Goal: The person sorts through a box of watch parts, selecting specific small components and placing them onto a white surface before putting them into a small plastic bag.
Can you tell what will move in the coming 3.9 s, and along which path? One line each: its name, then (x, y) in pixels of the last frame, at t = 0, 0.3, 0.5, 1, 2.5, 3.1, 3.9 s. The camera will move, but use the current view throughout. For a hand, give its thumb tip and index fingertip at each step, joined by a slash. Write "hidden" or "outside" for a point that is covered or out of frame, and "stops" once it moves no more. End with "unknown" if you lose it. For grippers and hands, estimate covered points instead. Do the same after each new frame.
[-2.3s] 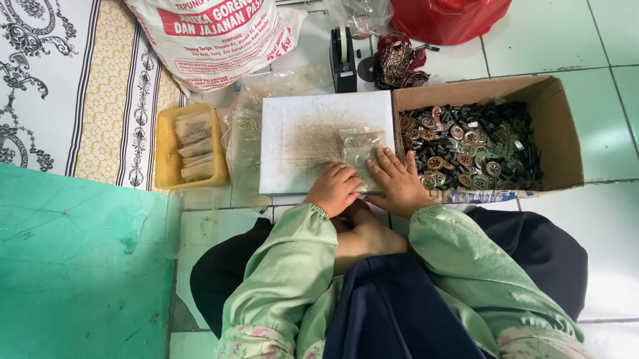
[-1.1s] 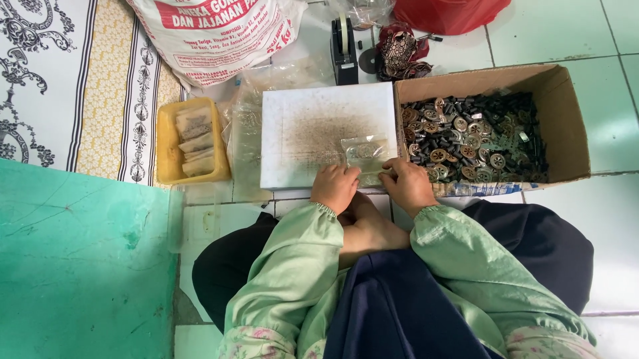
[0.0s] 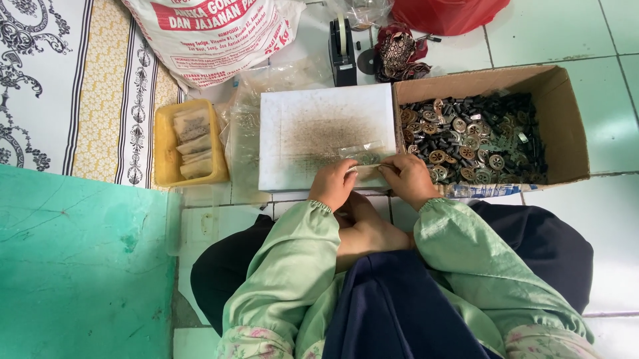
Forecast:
small clear plastic bag of parts: (365, 166) (364, 163) (364, 163) (364, 158) (362, 157) (358, 150) (352, 153)
left hand: (355, 174)/(355, 163) (352, 171)/(352, 161) (357, 172)/(356, 167) (367, 197)/(368, 166) (349, 180)/(363, 165) (347, 167)/(354, 162) (346, 165)/(352, 159)
right hand: (384, 166)/(383, 160) (380, 164)/(381, 157) (381, 162)/(381, 156) (373, 178)/(368, 162) (378, 177)/(369, 157) (360, 69)/(360, 65) (348, 54)/(348, 58)

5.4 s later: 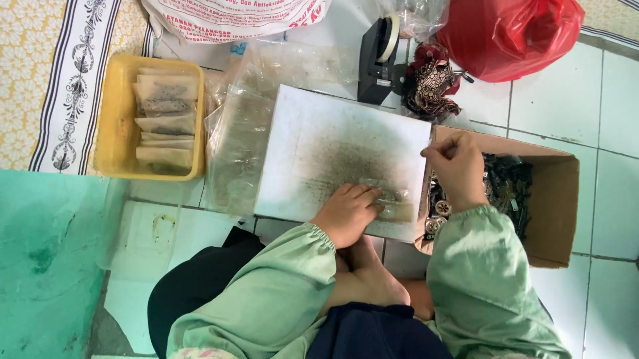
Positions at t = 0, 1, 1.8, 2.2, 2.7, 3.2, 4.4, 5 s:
small clear plastic bag of parts: (389, 201) (383, 199) (380, 194) (382, 195) (384, 198) (386, 199) (383, 203) (387, 215)
piece of clear tape: (421, 152) (389, 206) (390, 199) (389, 201) (387, 205) hidden hidden hidden
left hand: (374, 212)/(379, 208) (365, 209)/(370, 209) (371, 202)/(380, 195) (373, 202)/(383, 195) (371, 205)/(390, 191) (369, 204)/(389, 190) (370, 221)/(368, 209) (370, 211)/(373, 209)
right hand: (427, 151)/(440, 149) (398, 207)/(403, 208) (390, 204)/(401, 203) (391, 207)/(400, 204) (389, 212)/(402, 211) (389, 220)/(392, 201) (392, 221)/(390, 209) (385, 223)/(387, 217)

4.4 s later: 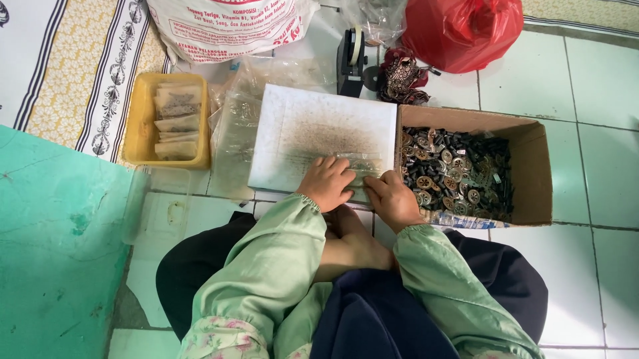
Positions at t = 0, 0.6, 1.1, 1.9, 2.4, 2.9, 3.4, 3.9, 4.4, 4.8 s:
small clear plastic bag of parts: (359, 174) (357, 176) (249, 136) (175, 126) (178, 123) stops
left hand: (350, 191)/(346, 180) (343, 173)/(345, 172) (243, 141)/(228, 124) (155, 123)/(148, 129) (161, 123)/(161, 126) (251, 138)/(247, 125) (345, 200)/(336, 179) (412, 255)/(409, 230) (441, 214)/(441, 199) (437, 212)/(424, 202)
right hand: (369, 188)/(366, 179) (357, 184)/(357, 178) (261, 141)/(260, 134) (195, 120)/(193, 114) (196, 119)/(194, 118) (237, 148)/(235, 137) (331, 205)/(334, 189) (398, 240)/(403, 228) (462, 198)/(454, 191) (479, 188)/(478, 178)

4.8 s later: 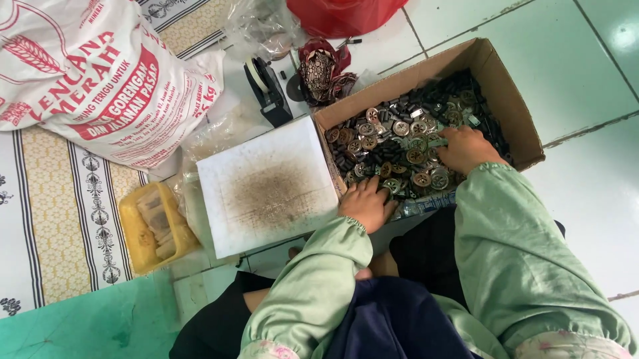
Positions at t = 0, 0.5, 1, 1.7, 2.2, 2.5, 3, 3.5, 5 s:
right hand: (440, 149)/(441, 135) (408, 148)/(396, 134) (464, 136)/(455, 130) (427, 163)/(434, 148) (346, 162)/(342, 144) (373, 159)/(374, 147) (339, 162)/(331, 145) (335, 170)/(332, 148) (374, 171)/(371, 163)

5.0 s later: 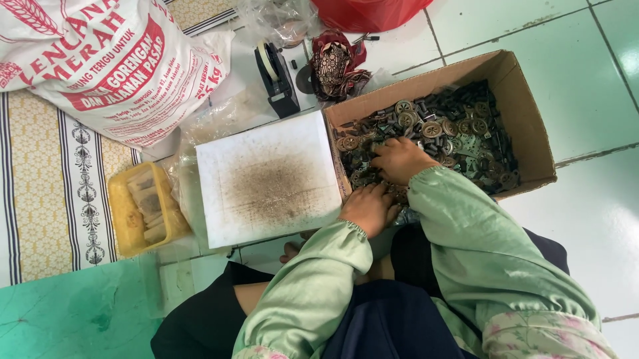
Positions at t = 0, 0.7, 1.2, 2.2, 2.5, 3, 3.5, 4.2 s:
small black cylindrical part: hidden hidden (388, 181) (359, 163) (337, 174) (286, 207) (280, 184) (284, 190)
small flat greenish metal piece: hidden hidden hidden hidden hidden (330, 171) (283, 183) (292, 194)
left hand: (397, 208)/(389, 199) (399, 207)/(390, 197) (393, 199)/(391, 190) (355, 164)/(353, 159) (336, 176)/(334, 171) (285, 210)/(281, 206) (275, 188)/(273, 183) (279, 194)/(279, 187)
right hand: (379, 173)/(377, 164) (383, 140)/(383, 140) (381, 138)/(382, 137) (369, 145)/(373, 144) (370, 147)/(371, 147) (334, 172)/(333, 167) (292, 183)/(291, 179) (303, 199)/(299, 191)

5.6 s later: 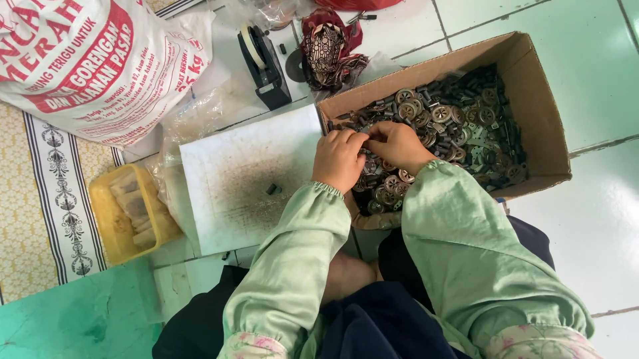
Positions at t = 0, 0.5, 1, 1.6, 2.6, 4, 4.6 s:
small black cylindrical part: (363, 135) (329, 173) (339, 193) (270, 205) (272, 197) stops
left hand: (361, 155)/(364, 137) (329, 180)/(329, 168) (338, 198)/(339, 189) (273, 207)/(267, 202) (270, 201)/(267, 196) (354, 169)/(353, 169) (324, 226)/(324, 205)
right hand: (370, 142)/(365, 138) (360, 147)/(361, 143) (362, 150)/(364, 147) (291, 196)/(289, 190) (287, 197)/(286, 192) (366, 143)/(372, 148) (352, 173)/(359, 164)

